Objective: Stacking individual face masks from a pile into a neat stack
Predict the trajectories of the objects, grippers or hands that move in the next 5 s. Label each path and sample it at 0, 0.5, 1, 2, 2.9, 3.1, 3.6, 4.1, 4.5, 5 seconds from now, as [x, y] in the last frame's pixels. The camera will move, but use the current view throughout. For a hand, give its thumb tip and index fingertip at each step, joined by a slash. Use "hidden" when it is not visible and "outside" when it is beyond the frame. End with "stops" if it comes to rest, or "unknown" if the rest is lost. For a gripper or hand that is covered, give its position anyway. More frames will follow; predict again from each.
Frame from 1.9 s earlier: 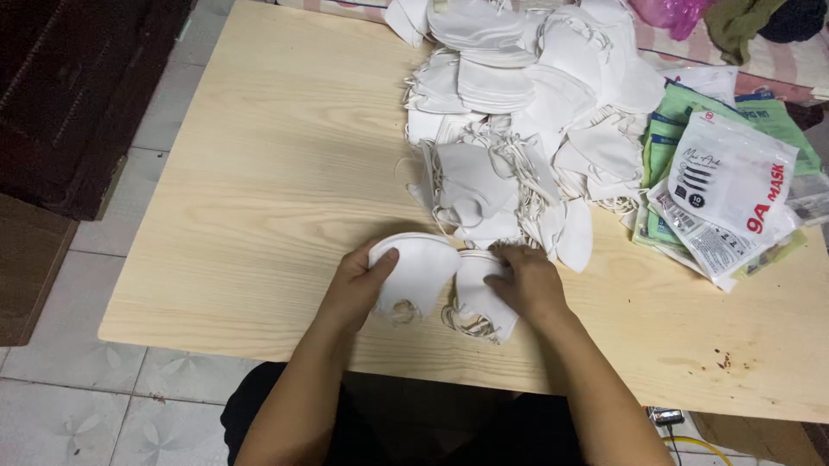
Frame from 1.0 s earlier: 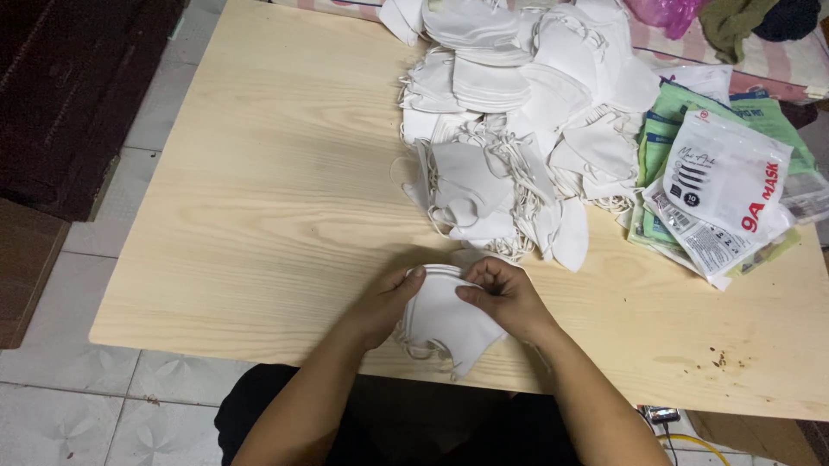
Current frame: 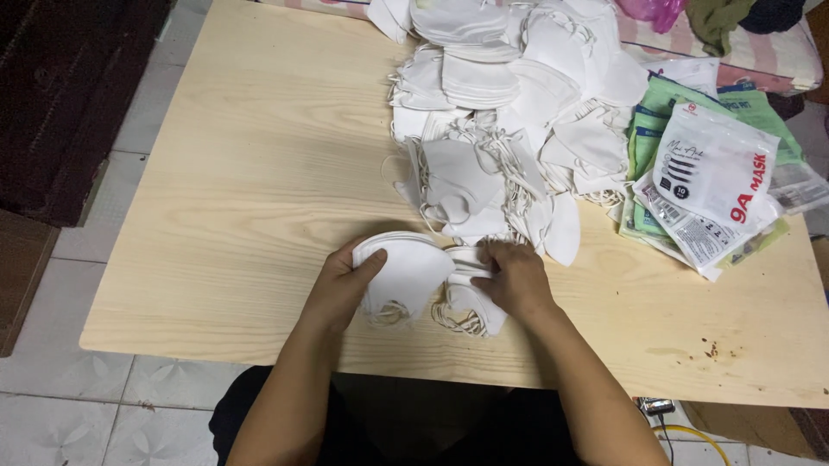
stack of white face masks: [404, 273] [413, 280] [420, 305] [438, 301] [399, 276] [410, 294] [414, 299] [420, 310] [429, 310] [439, 309]
white face mask: [474, 293] [480, 320] [446, 320] hidden hidden hidden hidden hidden hidden hidden
white face mask: hidden [473, 264] [473, 264] [473, 264] [482, 299] [473, 312] [462, 297] [457, 314] [451, 306] [457, 310]
left hand: [383, 250]/[390, 239] [401, 263]/[409, 251] [417, 266]/[442, 280] [426, 276]/[429, 241] [386, 262]/[396, 253] [408, 263]/[422, 267] [412, 262]/[424, 279] [426, 257]/[436, 291] [420, 258]/[430, 284] [426, 265]/[432, 282]
right hand: [474, 281]/[483, 259] [485, 305]/[487, 292] [465, 290]/[468, 277] [471, 271]/[473, 261] [502, 279]/[505, 262] [496, 283]/[496, 265] [495, 272]/[495, 258] [475, 282]/[476, 264] [472, 277]/[472, 265] [465, 279]/[467, 264]

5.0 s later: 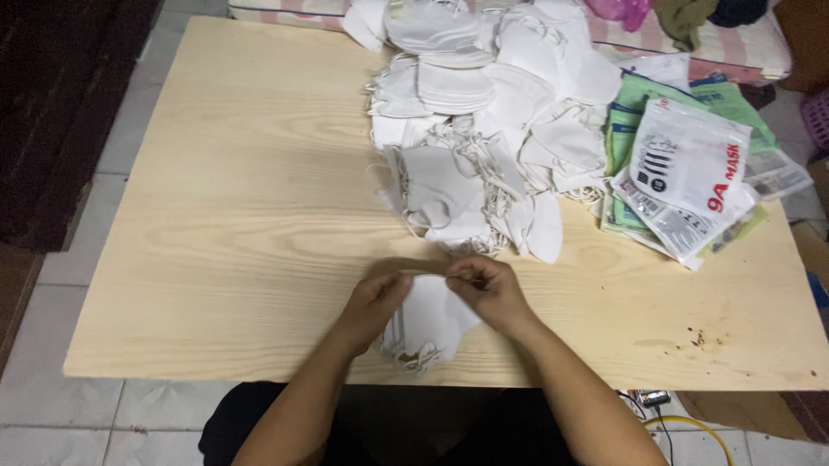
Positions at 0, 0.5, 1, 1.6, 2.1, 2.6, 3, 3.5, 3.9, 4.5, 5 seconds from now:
stack of white face masks: [425, 315] [427, 308] [428, 309] [414, 298] [407, 298] [419, 308] [420, 300] [418, 295] [415, 295] [418, 305] [417, 307]
white face mask: [544, 228] [546, 223] [540, 226] [477, 268] [449, 318] hidden hidden hidden hidden hidden hidden
white face mask: hidden hidden hidden hidden [499, 182] [499, 182] [519, 177] [518, 224] [454, 336] [425, 313] [417, 313]
left hand: [409, 271]/[417, 287] [402, 279]/[415, 268] [405, 285]/[424, 288] [398, 284]/[412, 274] [388, 264]/[412, 273] [413, 275]/[413, 289] [411, 266]/[413, 270] [394, 264]/[398, 251] [398, 271]/[414, 275] [406, 278]/[423, 283] [403, 273]/[418, 277]
right hand: [449, 283]/[450, 268] [539, 240]/[563, 225] [546, 241]/[558, 229] [506, 332]/[493, 251] [464, 308]/[461, 301] [484, 225]/[480, 217] [516, 180]/[549, 161] [559, 250]/[556, 210] [478, 302]/[472, 296] [433, 290]/[432, 268] [433, 289]/[425, 267]

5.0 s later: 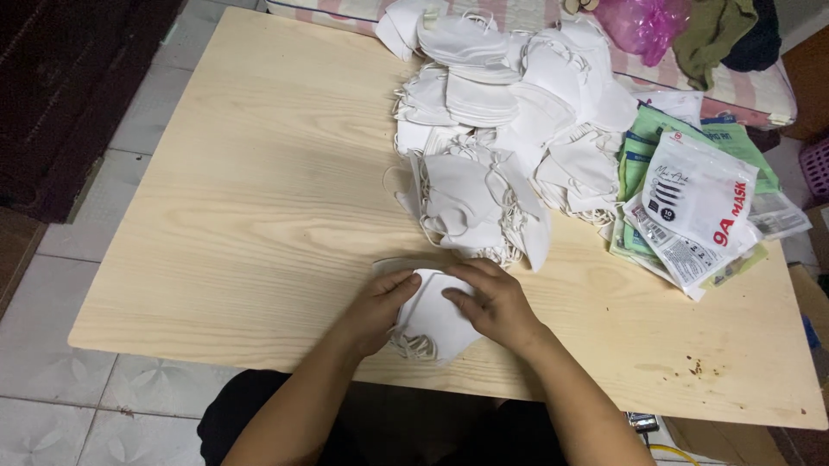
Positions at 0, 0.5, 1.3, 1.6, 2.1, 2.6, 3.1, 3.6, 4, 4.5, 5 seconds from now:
stack of white face masks: [430, 311] [433, 313] [440, 309] [432, 306] [432, 308] [431, 306] [420, 292] [427, 295] [439, 307] stops
white face mask: hidden [523, 198] [523, 198] [528, 204] [539, 238] [497, 307] [462, 334] [459, 329] hidden hidden hidden
small bunch of white face masks: hidden hidden hidden hidden hidden [536, 237] [536, 237] [536, 237] [535, 236] [536, 221] [559, 287]
left hand: [419, 276]/[432, 282] [422, 277]/[437, 281] [420, 275]/[431, 270] [412, 274]/[423, 269] [417, 275]/[428, 272] [416, 277]/[429, 271] [425, 294]/[444, 291] [431, 293]/[444, 287] [413, 274]/[423, 267] [410, 273]/[421, 267] [416, 277]/[425, 270]
right hand: [449, 294]/[444, 272] [446, 296]/[447, 286] [518, 221]/[521, 211] [555, 211]/[545, 192] [569, 250]/[598, 220] [522, 320]/[498, 297] [452, 309]/[457, 301] [453, 296]/[457, 294] [541, 246]/[556, 229] [544, 244]/[548, 226] [559, 259]/[560, 252]

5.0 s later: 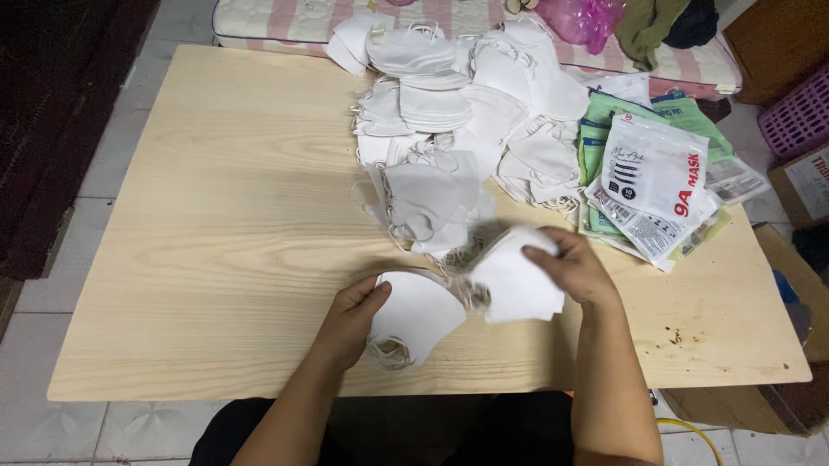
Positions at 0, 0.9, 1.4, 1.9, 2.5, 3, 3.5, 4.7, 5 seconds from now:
stack of white face masks: [414, 315] [412, 313] [395, 305] [415, 314] [413, 314] [403, 312] [401, 313] [414, 318] [416, 312]
small bunch of white face masks: [516, 277] [491, 287] [478, 280] stops
white face mask: hidden [496, 277] [435, 320] hidden hidden hidden hidden hidden hidden
white face mask: hidden hidden hidden [494, 282] [494, 287] [472, 310] [434, 324] [426, 320] hidden
left hand: [389, 286]/[398, 278] [389, 287]/[400, 280] [396, 286]/[412, 279] [391, 282]/[404, 277] [392, 284]/[404, 278] [387, 286]/[398, 278] [392, 287]/[408, 286] [406, 295]/[408, 275] [381, 286]/[392, 274]
right hand: [525, 250]/[525, 243] [512, 258]/[516, 250] [437, 293]/[441, 283] [495, 284]/[501, 259] [504, 272]/[503, 264] [484, 272]/[492, 252] [440, 291]/[439, 282] [429, 285]/[429, 276] [497, 279]/[504, 253]

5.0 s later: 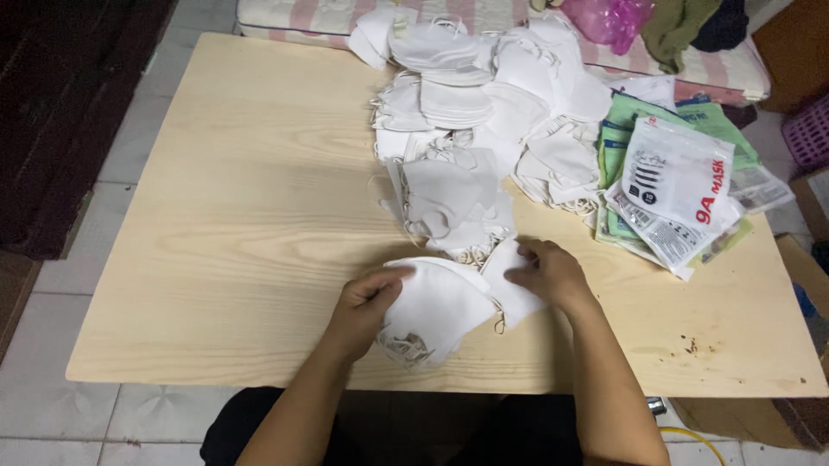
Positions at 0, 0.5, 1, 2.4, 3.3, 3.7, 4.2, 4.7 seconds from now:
stack of white face masks: [430, 308] [429, 314] [408, 311] [407, 330] [429, 336] [459, 176] [457, 157] [457, 157]
small bunch of white face masks: [513, 282] [511, 284] [525, 263] [450, 319] [332, 251] [368, 271] [422, 297] [413, 289]
white face mask: [513, 280] [508, 281] [463, 314] hidden hidden hidden hidden hidden
white face mask: hidden hidden hidden hidden hidden hidden [483, 232] [485, 262]
left hand: [396, 280]/[406, 269] [410, 296]/[424, 289] [405, 267]/[420, 279] [401, 280]/[415, 273] [290, 241]/[300, 232] [331, 247]/[342, 235] [392, 272]/[406, 266] [383, 271]/[397, 263]
right hand: [511, 279]/[519, 253] [512, 277]/[519, 249] [462, 296]/[460, 276] [446, 292]/[443, 280] [424, 336]/[413, 284] [471, 230]/[469, 193] [491, 241]/[496, 218] [503, 246]/[506, 236]

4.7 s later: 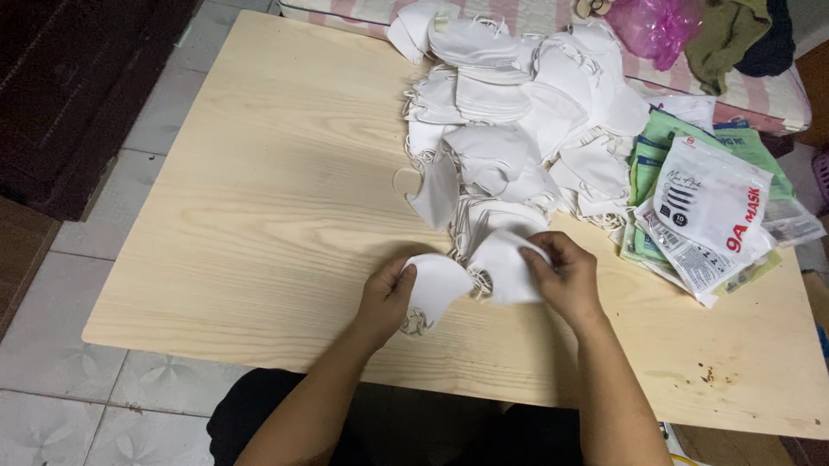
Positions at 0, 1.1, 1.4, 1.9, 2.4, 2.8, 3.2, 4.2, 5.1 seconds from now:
small bunch of white face masks: [434, 286] [444, 301] [443, 302] [426, 284] [422, 301] [419, 296] [430, 303] [437, 299] [420, 299]
white face mask: hidden [505, 242] [505, 243] [512, 270] [456, 307] [450, 297] [451, 314] hidden hidden
white face mask: hidden hidden hidden hidden [511, 241] [511, 241] [511, 241] [503, 254] [456, 299]
left hand: [404, 265]/[419, 258] [421, 273]/[435, 271] [421, 271]/[434, 268] [396, 260]/[412, 252] [418, 269]/[431, 266] [413, 270]/[424, 265] [422, 271]/[436, 271] [414, 270]/[420, 257] [409, 265]/[420, 265]
right hand: [528, 252]/[533, 242] [506, 256]/[531, 226] [506, 256]/[523, 223] [532, 259]/[541, 242] [468, 284]/[475, 270] [478, 278]/[485, 266] [462, 290]/[465, 281] [521, 246]/[532, 237] [475, 278]/[477, 261]

